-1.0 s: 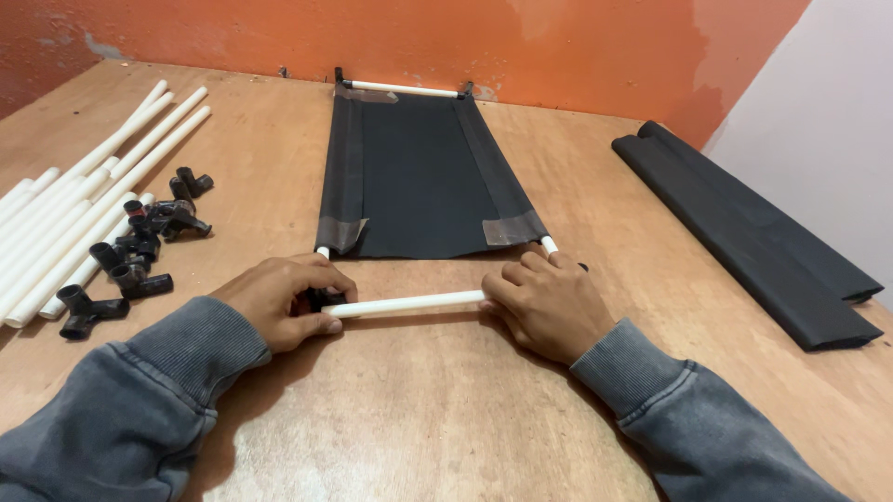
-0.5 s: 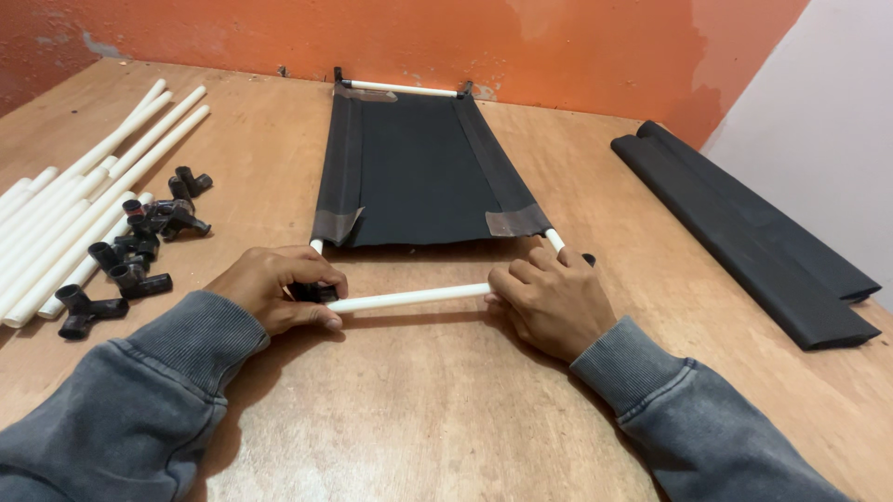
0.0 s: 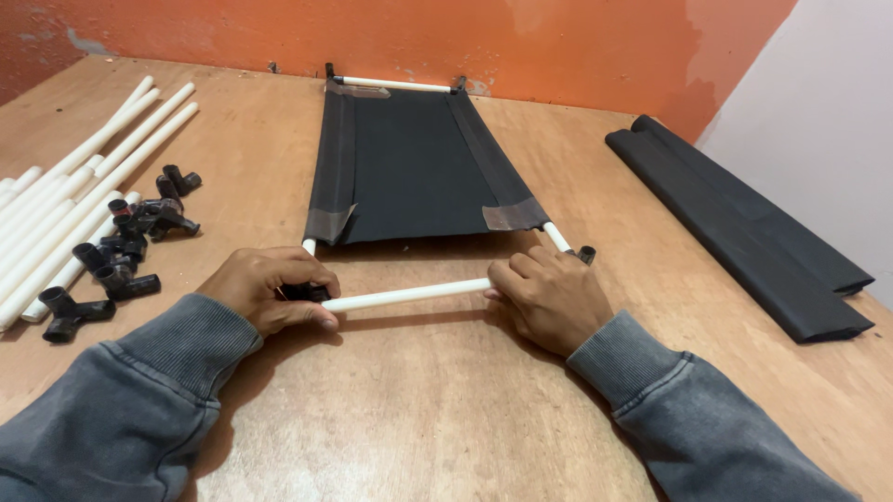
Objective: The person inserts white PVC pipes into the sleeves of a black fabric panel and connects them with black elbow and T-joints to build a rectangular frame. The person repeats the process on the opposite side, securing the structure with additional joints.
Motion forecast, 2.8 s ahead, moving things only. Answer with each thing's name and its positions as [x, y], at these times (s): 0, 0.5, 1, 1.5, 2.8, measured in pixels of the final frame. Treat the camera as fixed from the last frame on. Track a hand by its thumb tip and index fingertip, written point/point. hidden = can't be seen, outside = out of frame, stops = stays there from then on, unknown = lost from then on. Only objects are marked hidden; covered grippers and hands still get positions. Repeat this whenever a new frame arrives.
left hand: [332, 321]/[338, 293] [332, 320]/[336, 291] [334, 311]/[335, 292] [339, 304]/[332, 285] [336, 298]/[333, 275]

